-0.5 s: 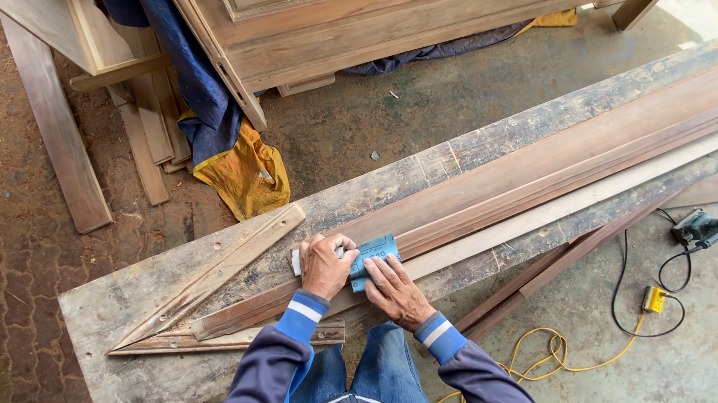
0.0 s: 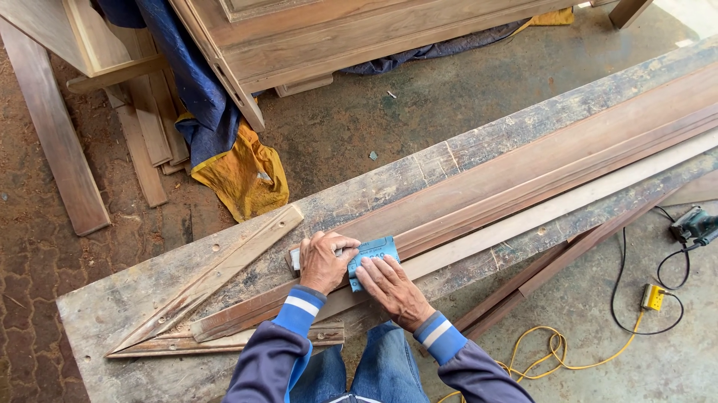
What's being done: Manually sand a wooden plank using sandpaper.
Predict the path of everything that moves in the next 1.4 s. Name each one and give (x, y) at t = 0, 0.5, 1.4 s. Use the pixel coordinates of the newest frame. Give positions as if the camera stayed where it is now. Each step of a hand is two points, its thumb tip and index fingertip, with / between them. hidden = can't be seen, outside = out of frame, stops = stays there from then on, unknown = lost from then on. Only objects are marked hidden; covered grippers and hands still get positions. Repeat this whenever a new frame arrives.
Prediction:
left hand: (358, 252)/(357, 248) (356, 251)/(355, 250) (356, 276)/(356, 259)
right hand: (375, 293)/(360, 271) (384, 287)/(370, 262) (385, 282)/(374, 261)

